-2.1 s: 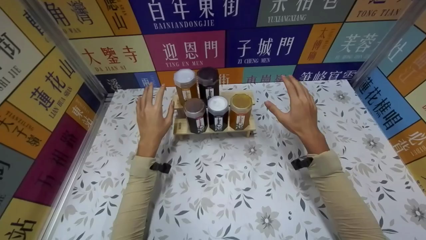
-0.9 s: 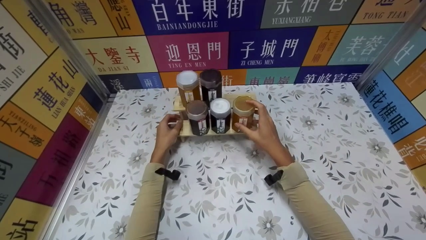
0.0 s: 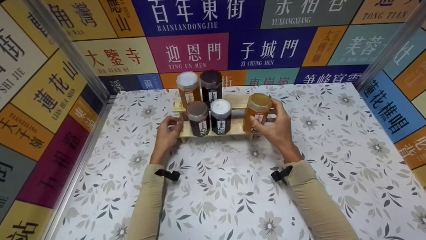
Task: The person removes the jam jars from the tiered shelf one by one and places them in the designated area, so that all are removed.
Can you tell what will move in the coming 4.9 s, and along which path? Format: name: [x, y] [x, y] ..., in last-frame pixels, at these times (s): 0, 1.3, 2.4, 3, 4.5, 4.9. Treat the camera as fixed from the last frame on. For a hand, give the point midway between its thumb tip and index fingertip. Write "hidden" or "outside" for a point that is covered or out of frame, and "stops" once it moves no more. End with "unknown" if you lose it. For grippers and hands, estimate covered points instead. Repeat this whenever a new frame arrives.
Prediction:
yellow jam jar with mustard-colored top: [257, 113] [268, 107] [267, 100] stops
dark jam jar with white top: [221, 117] [221, 117] [221, 117] [221, 116] [256, 106] [280, 97]
right hand: [263, 105] [274, 102] [269, 94] [227, 113] [263, 100] [287, 91]

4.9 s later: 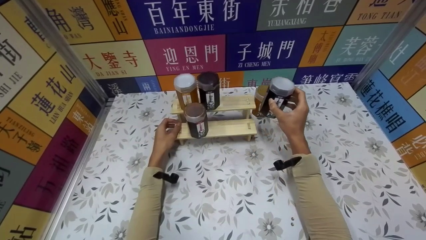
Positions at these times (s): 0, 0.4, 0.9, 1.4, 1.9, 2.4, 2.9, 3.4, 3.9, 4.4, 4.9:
dark jam jar with white top: [277, 97] [294, 98] [284, 109] [283, 102] stops
dark red jam jar with brown top: [196, 120] [196, 120] [196, 120] [196, 120] [196, 120] [196, 120] [196, 120] [197, 120] [198, 121] [211, 124] [238, 118]
right hand: [284, 91] [300, 92] [291, 103] [289, 98] [288, 99] [279, 94] [225, 117] [205, 119] [204, 119] [215, 122] [243, 116]

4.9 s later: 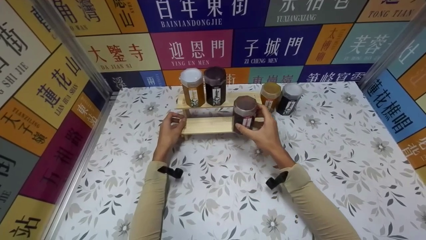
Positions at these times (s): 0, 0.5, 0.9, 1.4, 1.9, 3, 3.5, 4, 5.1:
dark red jam jar with brown top: [244, 115] [282, 112] [301, 113] [313, 110] [311, 101] stops
dark purple jam jar: [215, 86] [215, 86] [215, 86] [215, 86] [215, 86] [215, 86] [215, 86] [215, 86] [223, 92]
right hand: [249, 112] [288, 109] [305, 109] [315, 108] [313, 99] [301, 80] [250, 87] [227, 86] [229, 93]

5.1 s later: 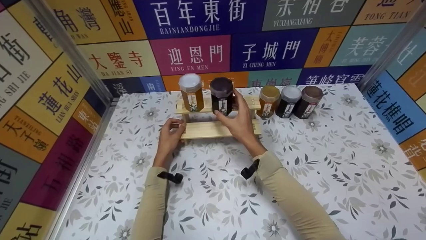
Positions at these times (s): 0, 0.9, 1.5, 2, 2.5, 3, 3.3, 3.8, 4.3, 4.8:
dark purple jam jar: [222, 97] [272, 111] [281, 119] stops
right hand: [228, 97] [278, 110] [286, 116] [285, 114] [289, 104] [258, 100] [231, 98] [206, 96] [200, 96] [201, 96]

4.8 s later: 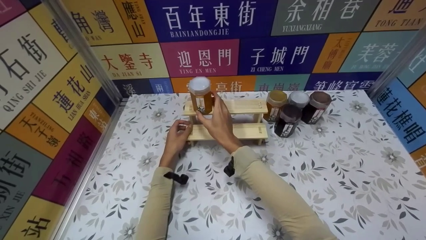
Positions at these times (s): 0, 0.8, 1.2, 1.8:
amber jam jar with white top: [202, 96] [226, 113] [263, 112] [322, 107]
right hand: [209, 98] [231, 114] [267, 114] [323, 108]

